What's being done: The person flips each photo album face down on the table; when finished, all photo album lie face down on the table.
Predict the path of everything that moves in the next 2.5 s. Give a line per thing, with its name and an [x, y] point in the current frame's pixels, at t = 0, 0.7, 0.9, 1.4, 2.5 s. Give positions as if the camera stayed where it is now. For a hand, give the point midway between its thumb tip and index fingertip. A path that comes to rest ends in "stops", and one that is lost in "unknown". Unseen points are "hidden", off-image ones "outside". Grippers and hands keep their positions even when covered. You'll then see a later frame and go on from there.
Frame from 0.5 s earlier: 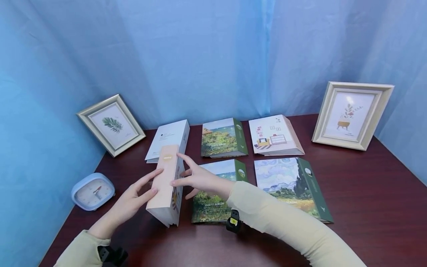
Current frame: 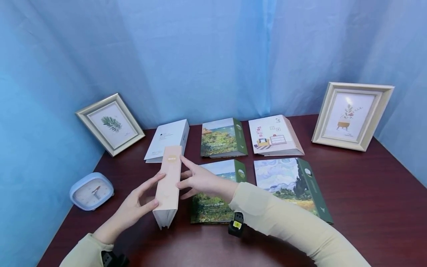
pale pink photo album with illustrated cover: [168, 188] [164, 190] [162, 190] [158, 190] [155, 191]
left hand: [168, 185] [167, 196] [170, 198] [171, 203] [171, 205]
right hand: [181, 167] [179, 172] [180, 173] [181, 177] [184, 177]

